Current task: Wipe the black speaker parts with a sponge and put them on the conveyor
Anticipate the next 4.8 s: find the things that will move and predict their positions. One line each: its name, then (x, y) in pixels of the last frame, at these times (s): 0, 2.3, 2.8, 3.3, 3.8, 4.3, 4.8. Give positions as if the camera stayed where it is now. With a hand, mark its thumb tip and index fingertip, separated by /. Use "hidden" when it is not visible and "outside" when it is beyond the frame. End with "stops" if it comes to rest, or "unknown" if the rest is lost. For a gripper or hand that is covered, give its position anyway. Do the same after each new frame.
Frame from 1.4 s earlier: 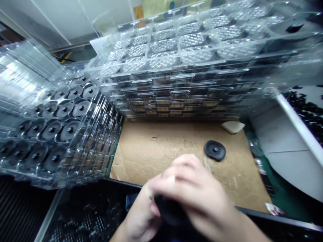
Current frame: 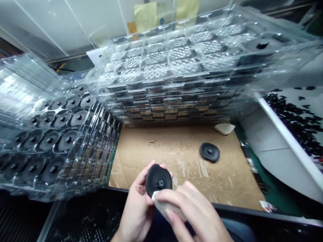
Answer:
black oval speaker part: (159, 182) hidden hidden hidden (163, 175) (161, 181) (160, 185)
cream wedge sponge: (167, 206) (141, 208) (150, 180) (155, 164) (174, 165) (172, 195) (178, 170)
right hand: (166, 192)/(153, 183) (161, 209)/(146, 206) (158, 194)/(148, 202) (165, 170)/(153, 170) (179, 171)/(170, 159) (177, 190)/(163, 183) (180, 167)/(171, 162)

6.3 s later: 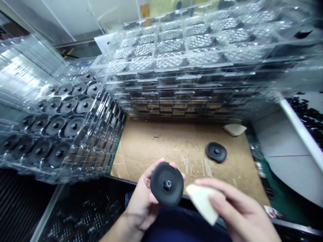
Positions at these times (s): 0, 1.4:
black oval speaker part: (167, 184) (176, 219)
cream wedge sponge: (204, 202) (169, 171)
left hand: (159, 198)/(162, 161) (180, 203)/(193, 204)
right hand: (206, 198)/(195, 191) (176, 172)/(164, 174)

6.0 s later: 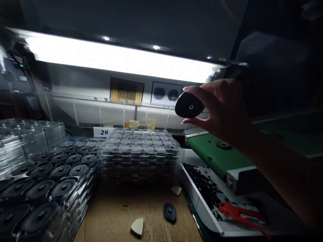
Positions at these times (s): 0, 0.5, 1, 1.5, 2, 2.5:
black oval speaker part: (190, 106) (192, 103) outside outside (121, 223) (131, 215)
cream wedge sponge: (138, 227) (138, 227) (138, 227) (138, 227) (136, 214) (141, 206)
right hand: (180, 119)/(187, 90) (180, 123)/(188, 83) outside/(137, 241) outside/(133, 230) (138, 215)/(134, 213) (142, 210)/(139, 200)

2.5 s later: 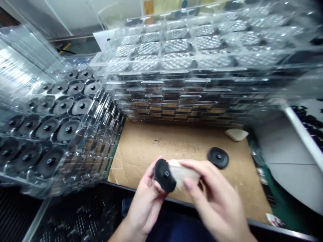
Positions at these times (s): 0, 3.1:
right hand: (186, 181)/(178, 167) (200, 216)/(177, 215)

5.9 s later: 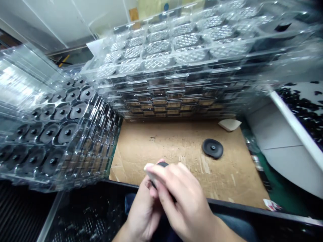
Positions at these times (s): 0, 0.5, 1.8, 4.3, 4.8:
black oval speaker part: (161, 172) (165, 189) (170, 178) (172, 193) (173, 200)
cream wedge sponge: (151, 175) (179, 204) (157, 188) (221, 188) (157, 200)
left hand: (156, 177)/(160, 164) (160, 200)/(162, 171) (168, 190)/(170, 174) (168, 208)/(168, 170) unknown
right hand: (171, 181)/(157, 168) (190, 205)/(171, 203) (179, 202)/(160, 187) (220, 189)/(209, 171) (181, 211)/(161, 196)

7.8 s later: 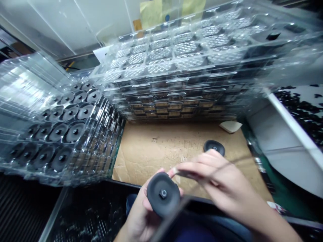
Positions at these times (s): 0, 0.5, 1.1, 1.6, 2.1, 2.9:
black oval speaker part: (163, 194) (166, 193) (160, 178) (163, 170) (165, 178) (165, 181)
cream wedge sponge: (182, 174) (190, 169) (192, 198) (181, 167) (183, 188) (179, 168)
left hand: (161, 195)/(165, 173) (150, 198)/(165, 170) (152, 184)/(157, 162) (155, 172)/(158, 157) (160, 181)/(160, 164) (159, 189)/(154, 157)
right hand: (189, 177)/(173, 177) (192, 178)/(180, 168) (191, 192)/(177, 193) (188, 173)/(178, 159) (181, 189)/(168, 186) (187, 172)/(179, 168)

